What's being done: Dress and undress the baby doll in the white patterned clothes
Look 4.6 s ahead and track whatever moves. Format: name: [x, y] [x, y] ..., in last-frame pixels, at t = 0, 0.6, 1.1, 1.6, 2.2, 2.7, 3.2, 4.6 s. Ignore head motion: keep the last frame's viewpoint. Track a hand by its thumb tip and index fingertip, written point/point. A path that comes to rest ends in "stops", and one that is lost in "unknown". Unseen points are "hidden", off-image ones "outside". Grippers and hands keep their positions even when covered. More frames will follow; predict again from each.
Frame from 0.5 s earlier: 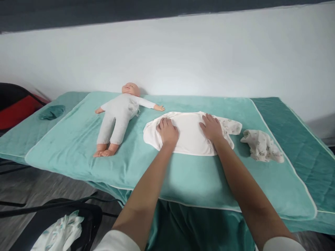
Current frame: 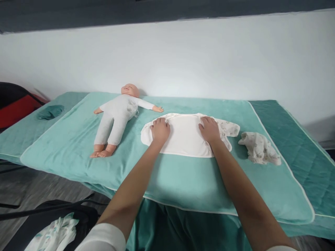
baby doll: [120, 112] [120, 112] [120, 112] [119, 112] [132, 114] [188, 125] [188, 130] [196, 131]
white patterned baby shirt: [186, 135] [185, 136] [184, 139] [184, 139] [184, 139] [184, 139] [184, 139] [191, 140]
left hand: [167, 124]/[166, 120] [169, 124]/[168, 118] [151, 140]/[154, 133] [109, 116]/[111, 117] [118, 113]/[126, 112] [178, 127]/[179, 123] [171, 126]/[175, 126] [151, 122]/[152, 125]
right hand: [201, 124]/[200, 119] [201, 124]/[201, 119] [200, 126]/[200, 121] [139, 102]/[146, 98] [132, 91]/[142, 90] [188, 103]/[199, 96] [174, 116]/[172, 110] [162, 122]/[169, 120]

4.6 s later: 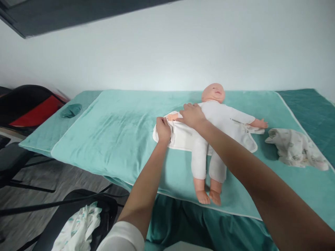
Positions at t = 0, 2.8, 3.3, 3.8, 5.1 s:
baby doll: [214, 127] [210, 127] [210, 127] [210, 127] [202, 123]
left hand: [164, 118]/[165, 121] [177, 121]/[176, 120] [177, 121]/[176, 119] unknown

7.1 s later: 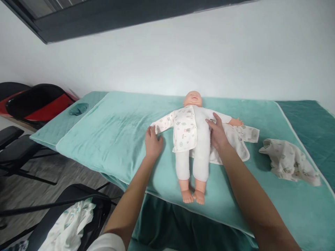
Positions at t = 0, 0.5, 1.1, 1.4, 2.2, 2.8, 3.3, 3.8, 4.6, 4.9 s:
baby doll: [197, 132] [196, 132] [192, 131] [191, 133] [190, 125] [187, 122] [186, 122] [188, 122] [186, 135] [186, 135]
white patterned baby shirt: [188, 129] [188, 129] [186, 131] [181, 137] [212, 145] [213, 138] [216, 139] [206, 136] [190, 129] [188, 131]
left hand: [160, 137]/[156, 127] [148, 128]/[150, 119] [180, 119]/[182, 113] [193, 113]/[195, 109] [222, 124]/[227, 121] [212, 118]/[216, 116] [209, 118]/[213, 117] [213, 121]/[216, 116] [188, 106]/[188, 105] [193, 111]/[192, 107]
right hand: [206, 119]/[212, 113] [206, 120]/[212, 113] [202, 120]/[209, 113] [199, 123]/[207, 114] [257, 121]/[258, 115] [248, 118]/[256, 123] [261, 113]/[263, 124] unknown

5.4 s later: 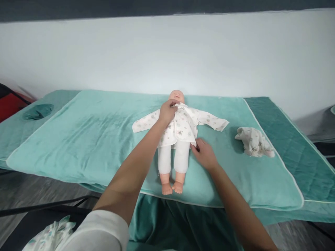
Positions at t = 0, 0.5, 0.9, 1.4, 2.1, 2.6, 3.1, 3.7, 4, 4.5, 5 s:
left hand: [176, 108]/[179, 104] [156, 123]/[159, 121] [148, 125]/[149, 123] [144, 126]/[143, 121] [134, 125]/[131, 122] [129, 124]/[121, 120] unknown
right hand: [192, 145]/[192, 148] [209, 129]/[217, 122] [221, 122]/[227, 121] [225, 120]/[228, 114] [216, 120]/[215, 119] [216, 120]/[216, 118] [216, 120]/[216, 119] [192, 142]/[195, 131] [194, 140]/[193, 141] [206, 138]/[208, 132] [196, 132]/[193, 131]

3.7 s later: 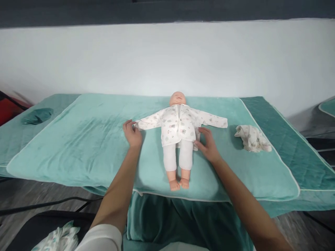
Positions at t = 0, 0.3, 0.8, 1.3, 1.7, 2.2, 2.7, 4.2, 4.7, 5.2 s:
baby doll: [178, 130] [178, 130] [178, 130] [178, 130] [178, 130] [178, 130] [178, 130] [182, 117] stops
white patterned baby shirt: [180, 124] [180, 124] [178, 124] [177, 125] [177, 125] [178, 123] [178, 124] [182, 114] stops
left hand: [136, 128]/[137, 124] [137, 127]/[137, 124] [137, 128]/[138, 125] [139, 128]/[140, 125] [167, 142]/[166, 135] [168, 136]/[170, 134] [152, 138]/[147, 133] [171, 117]/[169, 112] [165, 120]/[165, 119] [166, 128]/[166, 128]
right hand: [195, 141]/[197, 130] [197, 138]/[196, 139] [207, 136]/[209, 131] [198, 131]/[195, 130] [204, 127]/[202, 128] [198, 134]/[199, 128] [207, 128]/[209, 123] [194, 117]/[194, 111] [198, 118]/[198, 117] [191, 134]/[197, 126]

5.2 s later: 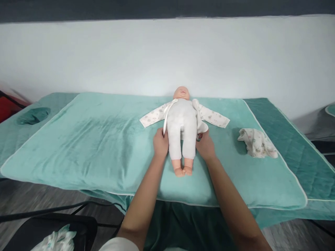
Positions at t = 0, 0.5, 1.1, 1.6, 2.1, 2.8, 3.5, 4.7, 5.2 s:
white patterned baby pants: [258, 143] [258, 143] [258, 143] [258, 143] [258, 143] [258, 143] [258, 143] [179, 143] [158, 150]
left hand: [167, 131]/[167, 130] [165, 135]/[165, 132] [148, 125]/[143, 118] [141, 124]/[139, 115] [153, 126]/[153, 120] [163, 135]/[163, 138] [161, 135]/[160, 131] [174, 165]/[168, 157] [125, 123]/[125, 119]
right hand: [192, 137]/[199, 129] [198, 139]/[201, 131] [225, 122]/[230, 120] [232, 117]/[234, 113] [215, 123]/[217, 119] [203, 139]/[207, 128] [225, 147]/[227, 137] [176, 128]/[172, 109] [186, 151]/[180, 155]

